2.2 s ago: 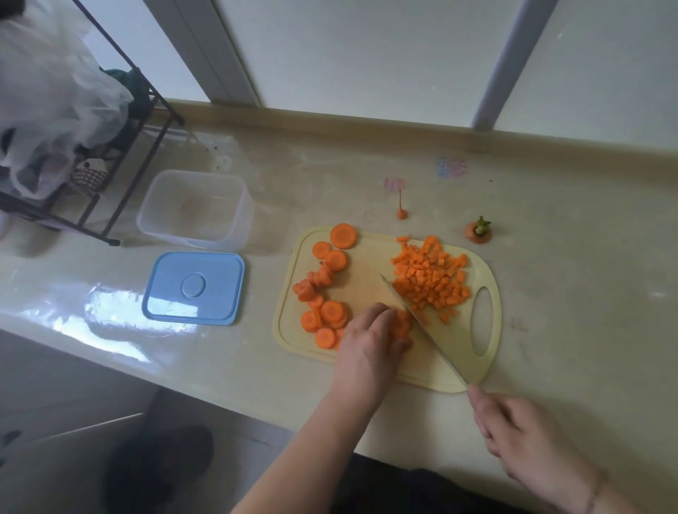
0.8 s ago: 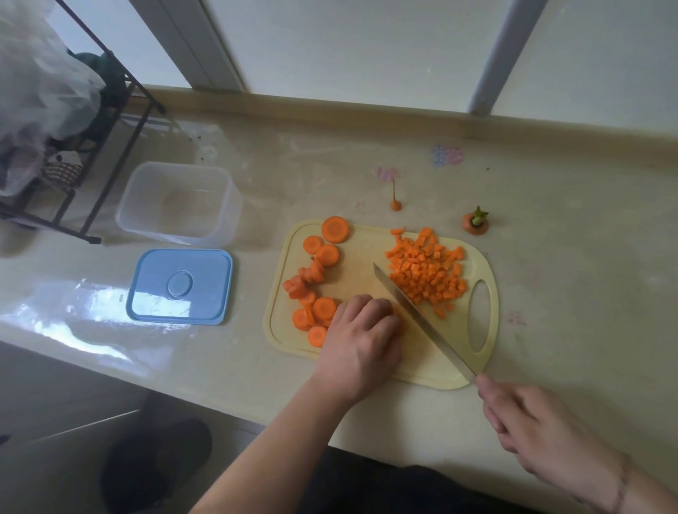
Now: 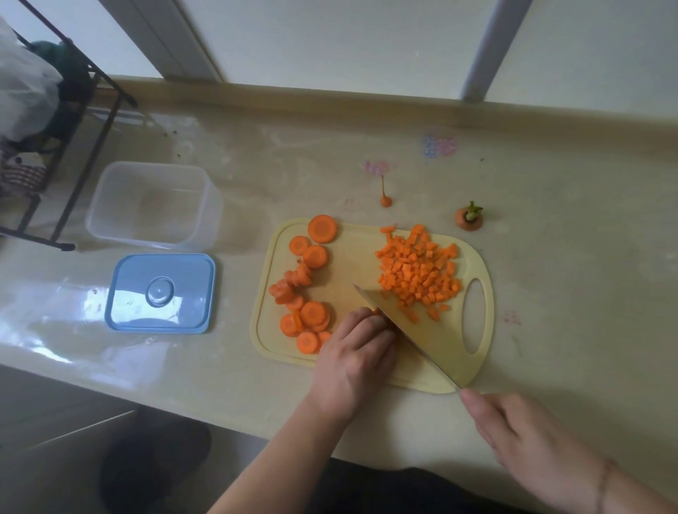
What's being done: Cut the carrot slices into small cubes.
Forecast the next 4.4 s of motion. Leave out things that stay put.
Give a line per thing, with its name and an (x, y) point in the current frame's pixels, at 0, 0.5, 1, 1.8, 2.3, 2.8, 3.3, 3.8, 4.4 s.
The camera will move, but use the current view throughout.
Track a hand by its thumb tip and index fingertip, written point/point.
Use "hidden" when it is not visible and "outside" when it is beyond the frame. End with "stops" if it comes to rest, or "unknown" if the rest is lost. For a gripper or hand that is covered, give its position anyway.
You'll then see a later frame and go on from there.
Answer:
kitchen cleaver with wooden handle: (426, 352) (425, 359) (420, 342) (412, 348) (397, 354) (405, 379) (426, 329) (445, 346) (447, 334)
bunch of carrot strips: (382, 323) (382, 326) (382, 328) (377, 332) (377, 331) (386, 339) hidden hidden hidden
small stack of carrot slices: (324, 339) (324, 339) (324, 339) hidden hidden hidden (345, 349) (352, 347) (353, 344)
left hand: (391, 333)/(390, 328) (385, 334)/(383, 332) (384, 336)/(382, 334) (377, 339)/(374, 338) (375, 337)/(376, 335) (342, 341)/(342, 335) (352, 348)/(345, 335) (363, 333)/(363, 333) (423, 283)/(400, 292)
right hand: (466, 388)/(507, 431) (479, 406)/(511, 441) (461, 388)/(497, 428) (451, 385)/(487, 444) (438, 396)/(469, 439) (451, 414)/(482, 468) (458, 349)/(486, 401) (485, 400)/(523, 410) (468, 379)/(515, 387)

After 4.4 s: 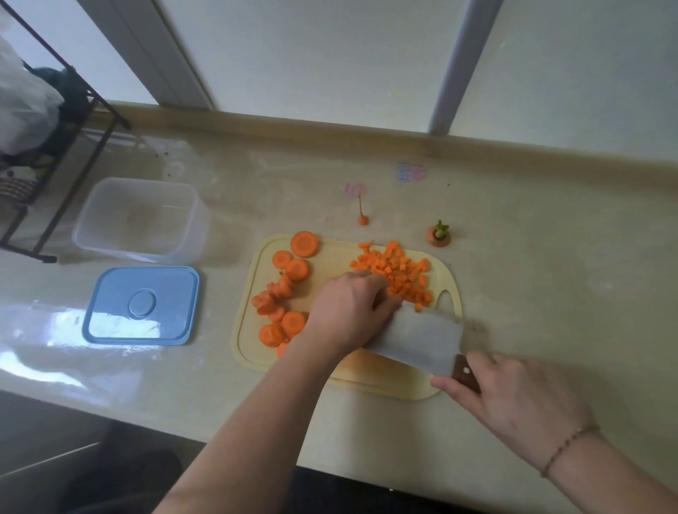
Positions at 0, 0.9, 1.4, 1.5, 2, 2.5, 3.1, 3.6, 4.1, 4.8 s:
kitchen cleaver with wooden handle: (418, 339) (401, 353) (393, 339) (391, 339) (396, 364) (389, 362) (387, 359) (367, 348) (428, 353) (423, 354)
small stack of carrot slices: (330, 349) (332, 347) (356, 332) (357, 331) (359, 331) (355, 332) (353, 333) (352, 327) (352, 331) (355, 333)
left hand: (397, 293)/(376, 301) (314, 337)/(314, 322) (359, 337)/(354, 331) (360, 338)/(357, 333) (358, 336)/(364, 332) (353, 338)/(356, 338) (349, 341)/(352, 341) (351, 345)/(354, 343) (348, 315)/(352, 313) (339, 327)/(357, 317)
right hand: (437, 380)/(481, 388) (435, 383)/(465, 440) (421, 373)/(442, 420) (419, 378)/(444, 423) (427, 403)/(464, 445) (427, 404)/(460, 443) (420, 399)/(458, 442) (403, 384)/(433, 429) (468, 406)/(489, 450) (466, 410)/(482, 455)

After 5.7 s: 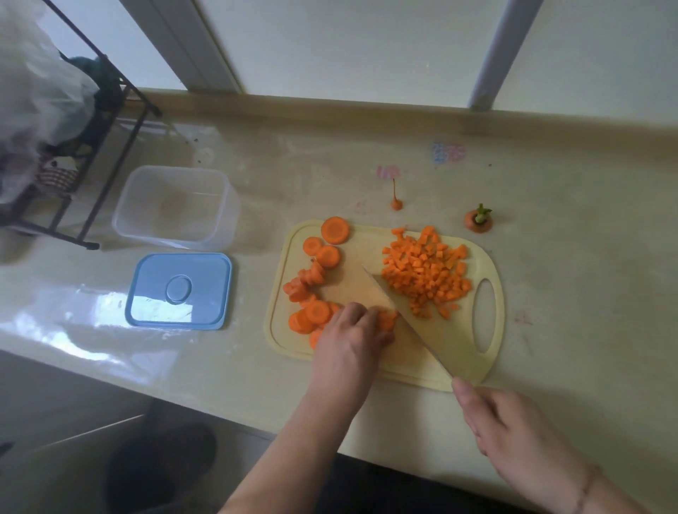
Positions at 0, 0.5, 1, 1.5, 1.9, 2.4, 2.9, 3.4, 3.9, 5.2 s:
kitchen cleaver with wooden handle: (424, 340) (427, 341) (426, 338) (433, 341) (423, 333) (423, 348) (424, 355) (418, 344) (433, 330) (429, 339)
left hand: (386, 335)/(376, 329) (386, 327)/(374, 311) (382, 328)/(382, 323) (392, 326)/(393, 325) (399, 326)/(402, 322) (394, 325)/(396, 325) (392, 333)/(390, 333) (383, 339)/(383, 337) (346, 330)/(346, 327) (326, 311)/(326, 286)
right hand: (465, 390)/(490, 432) (460, 375)/(485, 423) (469, 382)/(496, 423) (474, 385)/(512, 424) (466, 373)/(499, 416) (459, 388)/(501, 431) (468, 400)/(506, 438) (456, 386)/(485, 435) (465, 351)/(495, 409) (464, 382)/(495, 432)

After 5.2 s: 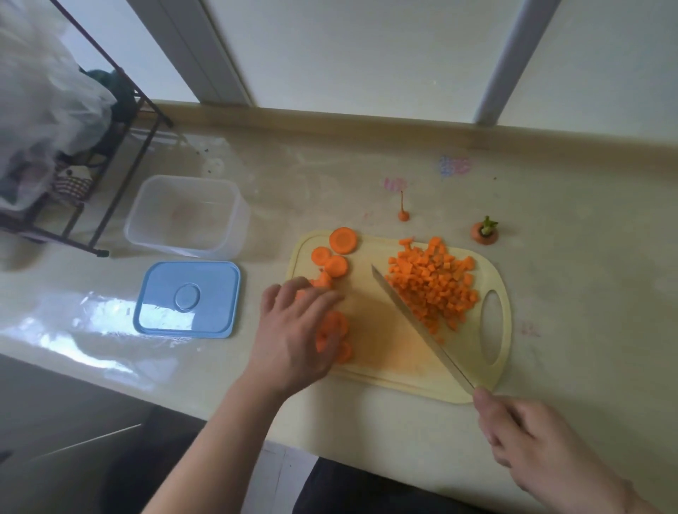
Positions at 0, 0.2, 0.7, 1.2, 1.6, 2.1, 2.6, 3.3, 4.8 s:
kitchen cleaver with wooden handle: (440, 350) (434, 351) (434, 349) (439, 358) (437, 368) (429, 359) (426, 364) (416, 357) (430, 382)
stack of round carrot slices: (333, 323) (337, 328) (365, 318) (395, 343) (397, 333) (396, 331) (393, 328) stops
left hand: (335, 321)/(335, 296) (340, 338)/(341, 313) (368, 318)/(365, 297) (400, 348)/(394, 335) (401, 341)/(400, 335) (397, 341)/(399, 337) (391, 344)/(393, 346) (383, 342)/(389, 344) (312, 342)/(329, 341)
right hand: (476, 394)/(506, 444) (469, 399)/(496, 445) (467, 389)/(488, 447) (479, 407)/(496, 455) (474, 413)/(508, 459) (467, 398)/(500, 447) (468, 411)/(495, 459) (452, 401)/(484, 448) (487, 452)/(509, 471)

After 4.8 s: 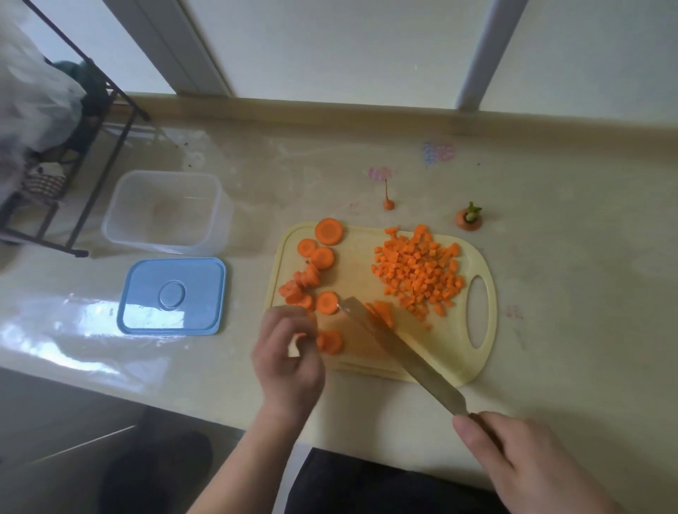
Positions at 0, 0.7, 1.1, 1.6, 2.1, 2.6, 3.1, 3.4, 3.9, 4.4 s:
kitchen cleaver with wooden handle: (417, 368) (488, 365) (481, 363) (479, 357) (484, 357) (477, 361) (476, 356) stops
left hand: (299, 334)/(316, 332) (384, 324)/(377, 307) (385, 327)/(375, 310) (382, 330)/(373, 315) (356, 335)/(382, 302) (377, 331)/(391, 304) (380, 327)/(370, 329) (383, 326)/(371, 333) (378, 334)/(377, 328) (375, 325)/(378, 319)
right hand: (472, 432)/(495, 450) (526, 420)/(553, 453) (524, 423)/(545, 454) (546, 426)/(539, 438) (544, 425)/(549, 445) (538, 420)/(539, 442) (535, 416)/(537, 433) (531, 418)/(537, 435) (532, 419)/(537, 436) (521, 413)/(538, 443)

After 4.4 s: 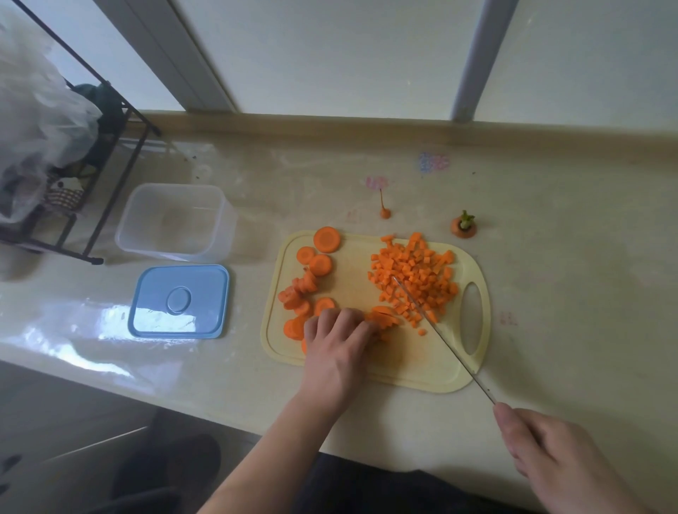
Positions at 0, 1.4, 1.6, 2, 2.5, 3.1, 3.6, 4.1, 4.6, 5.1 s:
kitchen cleaver with wooden handle: (461, 361) (420, 351) (417, 349) (419, 343) (426, 347) (416, 333) (427, 353) (415, 337) (400, 331) (417, 361)
stack of round carrot slices: (380, 320) (366, 326) (376, 327) (384, 326) (385, 328) (380, 323) (381, 319) stops
left hand: (370, 330)/(373, 325) (364, 341)/(363, 308) (376, 337)/(377, 305) (389, 341)/(385, 315) (385, 339)/(383, 315) (385, 329)/(378, 312) (383, 326)/(386, 321) (381, 327)/(382, 323) (381, 330)/(382, 326) (378, 328)/(378, 327)
right hand: (502, 417)/(525, 449) (454, 390)/(481, 435) (448, 386)/(473, 436) (454, 382)/(477, 425) (461, 385)/(486, 436) (451, 366)/(478, 411) (481, 400)/(510, 435) (451, 377)/(487, 419) (434, 356)/(468, 408) (463, 399)/(496, 443)

